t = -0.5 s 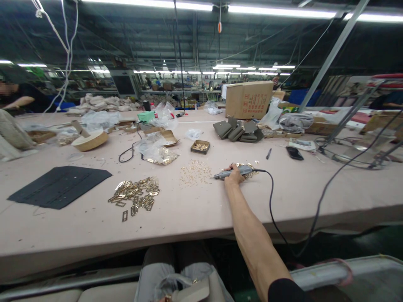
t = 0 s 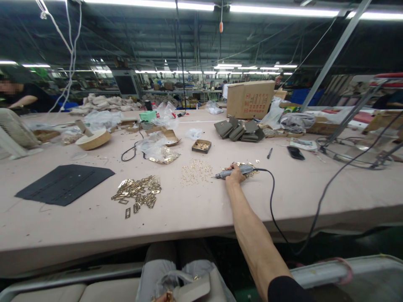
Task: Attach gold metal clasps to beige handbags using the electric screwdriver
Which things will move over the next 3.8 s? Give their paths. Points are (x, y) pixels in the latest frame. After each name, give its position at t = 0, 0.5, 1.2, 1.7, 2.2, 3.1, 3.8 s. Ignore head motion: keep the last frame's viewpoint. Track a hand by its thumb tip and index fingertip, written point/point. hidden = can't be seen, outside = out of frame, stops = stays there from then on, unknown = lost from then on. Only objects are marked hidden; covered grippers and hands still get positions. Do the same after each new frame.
gray electric screwdriver: (236, 172) (236, 178) (199, 267) (192, 280) (187, 285) (180, 290) (208, 249)
right hand: (234, 164)/(237, 168) (235, 164)/(238, 169) (179, 267)/(185, 264) (169, 283)/(176, 281) (160, 298)/(168, 298) outside (200, 238)/(208, 234)

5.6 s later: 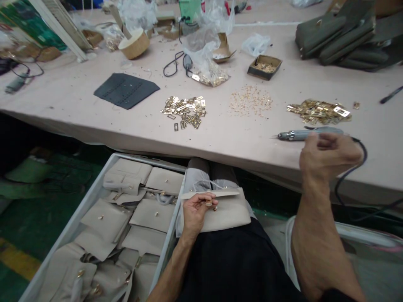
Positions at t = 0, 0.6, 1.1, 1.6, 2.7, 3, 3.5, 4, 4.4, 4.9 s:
beige handbag: (217, 211) (212, 215) (210, 218) (209, 217) (213, 214) (210, 218) (212, 219) stops
gold rectangular clasp plate: (210, 202) (210, 195) (212, 196) (213, 194) (257, 142) stops
left hand: (212, 201)/(211, 199) (213, 196)/(213, 192) (212, 194)/(212, 193) (210, 192)/(210, 192) (208, 191)/(209, 191) (210, 193)/(209, 192) (211, 194)/(212, 196) stops

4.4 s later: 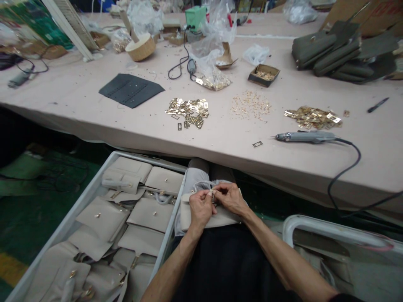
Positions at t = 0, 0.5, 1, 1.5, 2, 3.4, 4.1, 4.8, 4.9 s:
right hand: (213, 192)/(210, 193) (213, 192)/(212, 194) (212, 190)/(212, 194) (214, 193)/(213, 193) (217, 183)/(218, 188) (217, 185)/(216, 186) (214, 187)/(213, 188) (262, 146)/(261, 142) (264, 143)/(262, 136)

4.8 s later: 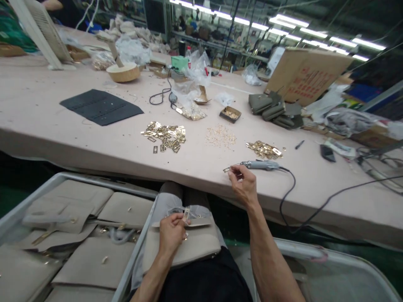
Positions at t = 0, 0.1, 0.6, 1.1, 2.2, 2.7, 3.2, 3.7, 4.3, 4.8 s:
gold rectangular clasp plate: (227, 169) (227, 169) (227, 170) (226, 173) (187, 216) stops
right hand: (230, 173)/(229, 169) (232, 170)/(230, 164) (229, 172)/(226, 172) (228, 173)/(227, 173) (186, 210)/(186, 210) (186, 210)/(186, 210) (190, 213)/(185, 211) (188, 215)/(183, 213) (187, 219)/(185, 212) (190, 217)/(188, 214)

